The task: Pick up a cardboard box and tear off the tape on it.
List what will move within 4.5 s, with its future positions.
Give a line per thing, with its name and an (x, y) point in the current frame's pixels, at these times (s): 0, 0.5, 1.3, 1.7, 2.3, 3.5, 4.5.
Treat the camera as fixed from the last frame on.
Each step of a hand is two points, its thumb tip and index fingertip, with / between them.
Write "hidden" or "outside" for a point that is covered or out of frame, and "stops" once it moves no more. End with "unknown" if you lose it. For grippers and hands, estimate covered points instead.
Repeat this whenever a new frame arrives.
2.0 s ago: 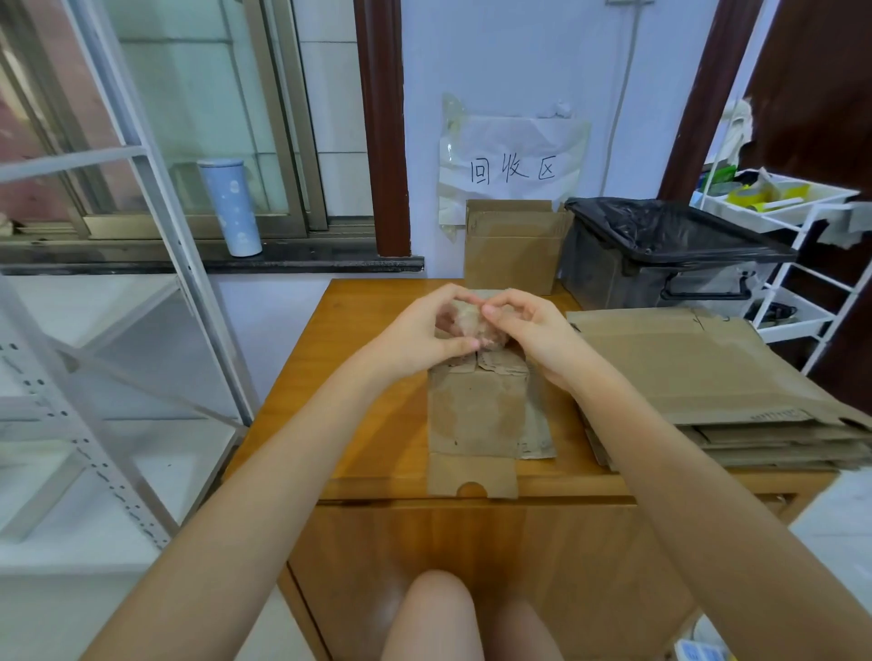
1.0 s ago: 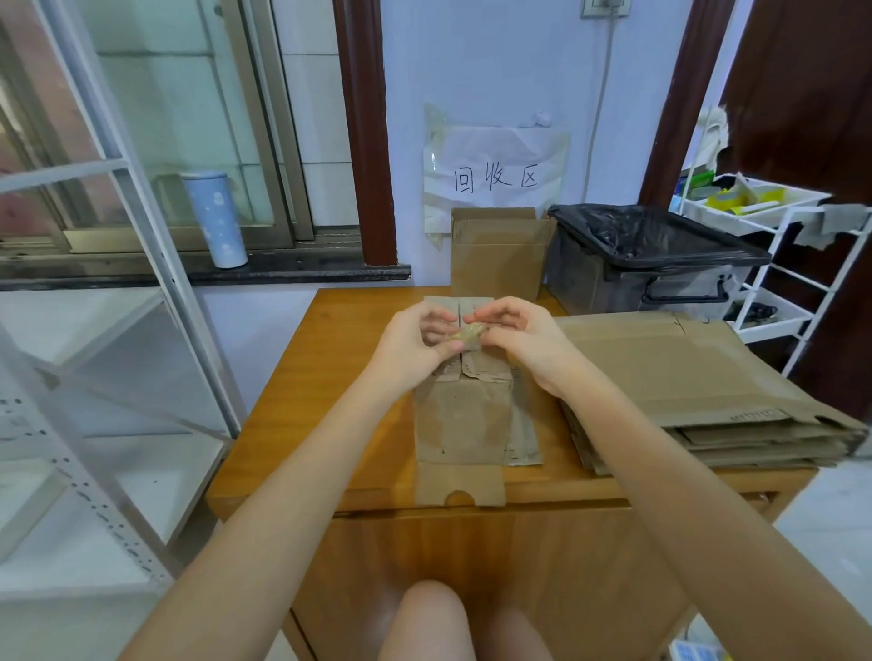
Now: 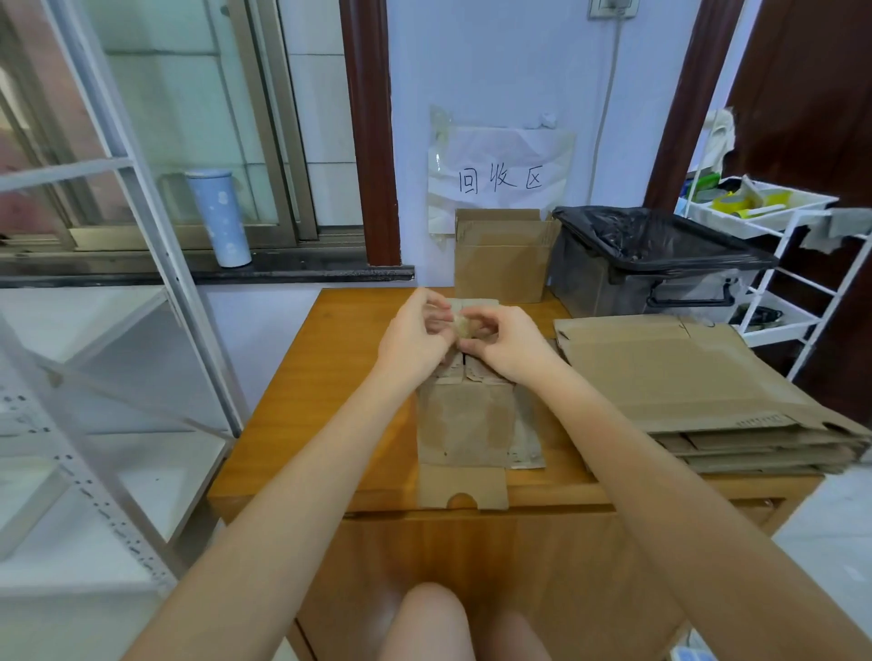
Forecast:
cardboard box with printed flaps: (469, 403) (447, 396) (429, 402) stops
crumpled clear packing tape: (463, 326) (493, 299) (498, 308) (496, 311) (478, 328) (486, 335) (489, 340)
left hand: (457, 326)/(450, 304) (446, 349)/(468, 340) (438, 345)/(440, 335) (431, 338)/(437, 341) (429, 337)/(443, 331) (479, 336)/(441, 331) (472, 342)/(450, 338)
right hand: (456, 342)/(459, 310) (481, 309)/(488, 297) (483, 314)/(487, 285) (476, 309)/(491, 311) (446, 328)/(447, 325) (455, 303)/(485, 318) (477, 317)/(485, 329)

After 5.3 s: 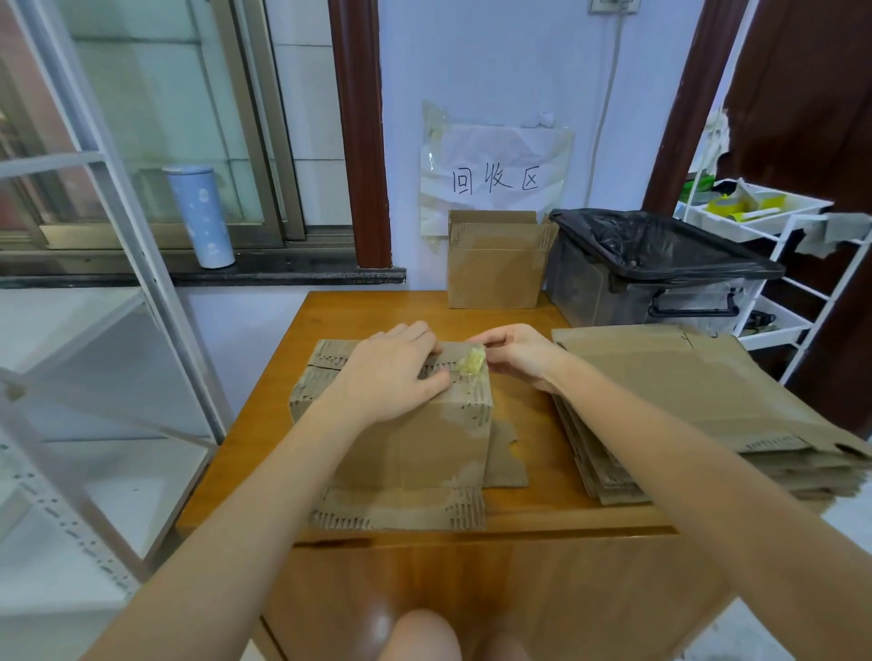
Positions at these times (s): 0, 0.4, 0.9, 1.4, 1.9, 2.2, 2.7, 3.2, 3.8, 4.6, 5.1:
crumpled clear packing tape: (471, 361) (471, 362) (469, 360) (478, 357) (474, 357) (473, 364) (496, 371) (528, 366) (498, 302) (496, 276) (525, 260)
left hand: (452, 361)/(444, 343) (453, 359)/(443, 343) (451, 359)/(443, 341) (450, 360)/(442, 340) (450, 361)/(440, 343) (448, 360)/(438, 344) (446, 353)/(436, 341) (447, 353)/(437, 338) (415, 298)/(422, 293) (485, 276)/(489, 259) (515, 254)/(506, 236)
right hand: (476, 358)/(460, 347) (470, 355)/(458, 359) (498, 342)/(486, 349) (523, 340)/(518, 350) (458, 372)/(458, 345) (466, 372)/(463, 360) (495, 364)/(500, 367) (510, 351)/(525, 351) (497, 291)/(510, 306) (506, 283)/(514, 262) (518, 288)/(517, 285)

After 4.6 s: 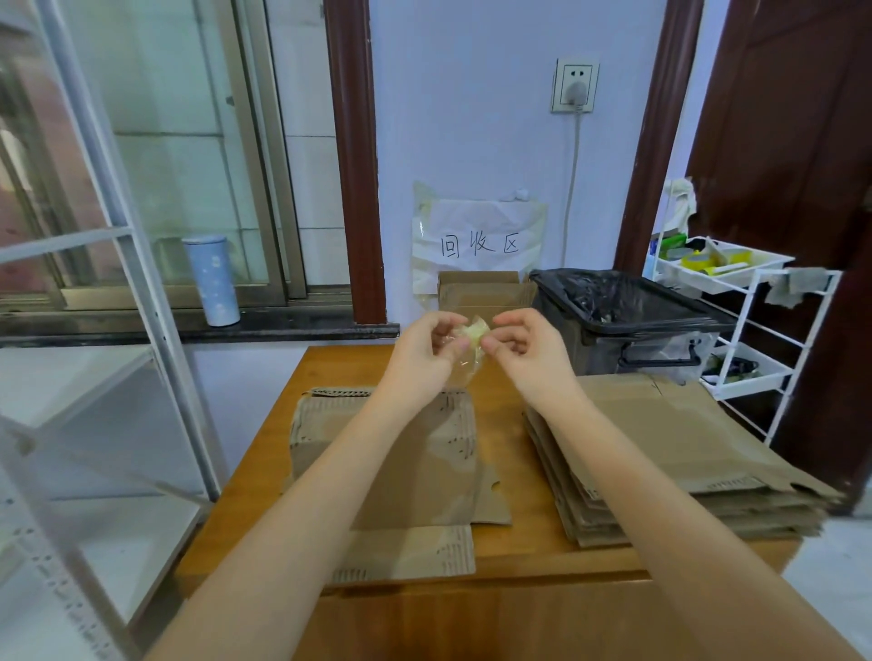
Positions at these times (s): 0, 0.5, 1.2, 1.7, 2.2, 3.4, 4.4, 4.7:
crumpled clear packing tape: (473, 334) (496, 321) (597, 320) (643, 291) (628, 289) hidden hidden hidden
left hand: (462, 334)/(466, 320) (487, 316)/(479, 301) (596, 306)/(605, 335) (629, 281)/(640, 263) (617, 269)/(615, 263) (483, 331)/(478, 334) (317, 381)/(311, 397) (330, 393)/(325, 393)
right hand: (481, 340)/(488, 322) (491, 345)/(491, 342) (600, 310)/(594, 326) (644, 291)/(644, 290) (634, 285)/(637, 282) (537, 309)/(528, 314) (447, 385)/(462, 403) (450, 392)/(450, 396)

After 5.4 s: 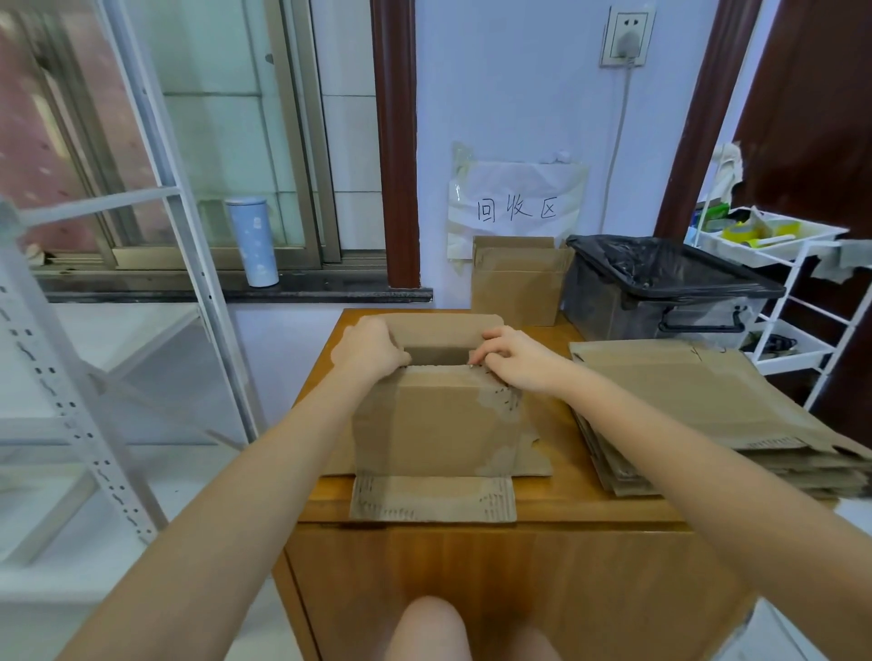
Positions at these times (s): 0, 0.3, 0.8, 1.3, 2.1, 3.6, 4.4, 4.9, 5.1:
cardboard box with printed flaps: (436, 416) (442, 420) (429, 424) (439, 419) (441, 413) (421, 407) (429, 424) (436, 443) (436, 444)
left hand: (410, 353)/(390, 341) (408, 350)/(398, 329) (407, 339)/(389, 323) (391, 321)/(383, 329) (365, 307)/(368, 320) (371, 372)/(370, 369) (369, 389)/(344, 403) (440, 428)/(431, 402) (438, 428)/(431, 401)
right hand: (487, 354)/(464, 367) (497, 348)/(476, 364) (472, 365)/(491, 353) (488, 358)/(489, 352) (534, 344)/(520, 375) (491, 386)/(515, 331) (484, 395)/(516, 383) (468, 421)/(472, 398) (450, 423)/(458, 395)

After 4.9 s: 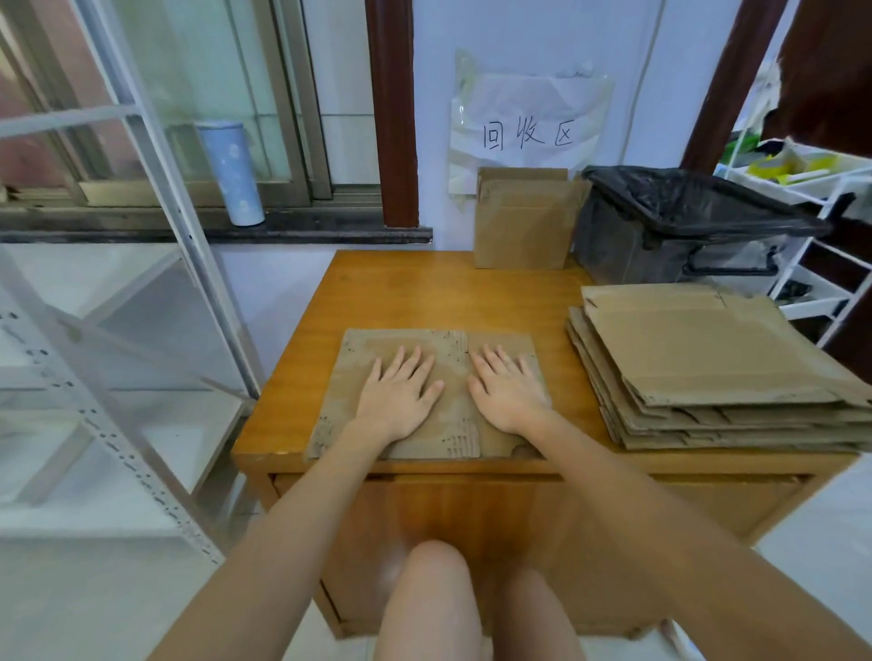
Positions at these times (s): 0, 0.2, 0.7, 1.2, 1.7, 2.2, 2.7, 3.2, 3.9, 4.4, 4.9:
cardboard box with printed flaps: (436, 393) (435, 393) (434, 393) (443, 399) (530, 305) (723, 324) (701, 359) (696, 365) (728, 345) stops
left hand: (440, 379)/(430, 351) (438, 378)/(430, 349) (387, 376)/(359, 354) (389, 379)/(347, 365) (479, 286)/(419, 256) (691, 321)/(609, 291) (676, 355)/(606, 328) (666, 356)/(621, 320) (611, 299)/(583, 283) (514, 271)/(489, 255) (496, 245)/(466, 224)
right hand: (470, 371)/(474, 347) (451, 373)/(459, 344) (489, 377)/(514, 352) (485, 385)/(525, 377) (589, 281)/(655, 258) (798, 312)/(850, 307) (772, 352)/(803, 360) (744, 357)/(742, 327) (646, 297)/(645, 297) (571, 264)/(576, 260) (556, 246)/(586, 233)

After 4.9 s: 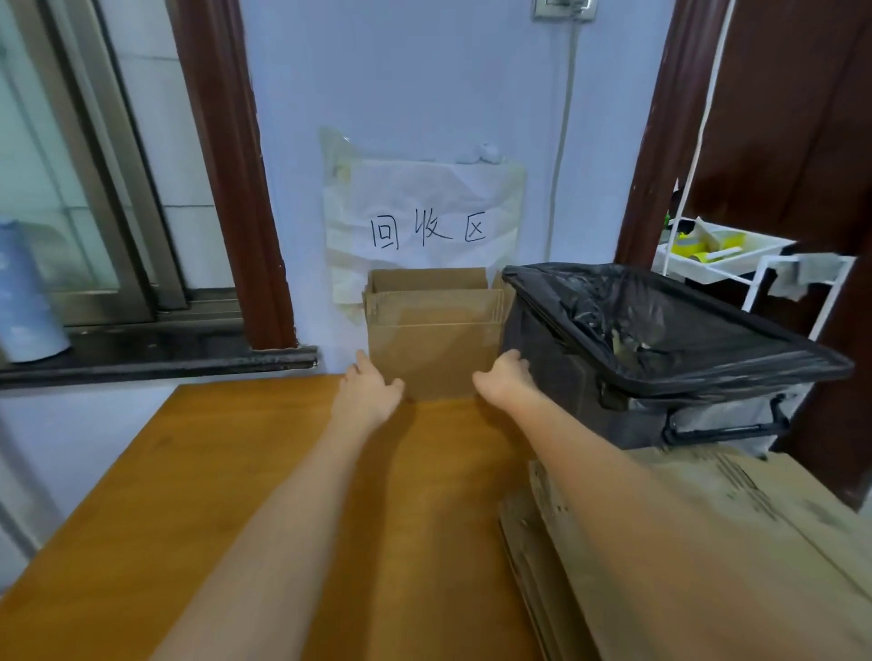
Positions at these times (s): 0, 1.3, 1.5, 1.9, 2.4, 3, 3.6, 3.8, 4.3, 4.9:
plain taped cardboard box: (433, 338) (340, 369) (311, 442) outside outside outside outside outside outside outside
left hand: (396, 377)/(355, 348) (245, 381)/(224, 343) (187, 437)/(163, 389) outside/(63, 574) outside outside outside outside outside outside
right hand: (479, 373)/(517, 350) (439, 387)/(462, 354) (421, 435)/(485, 382) outside/(422, 579) outside/(433, 627) (423, 626)/(449, 538) (386, 490)/(441, 513) outside/(88, 486) outside outside

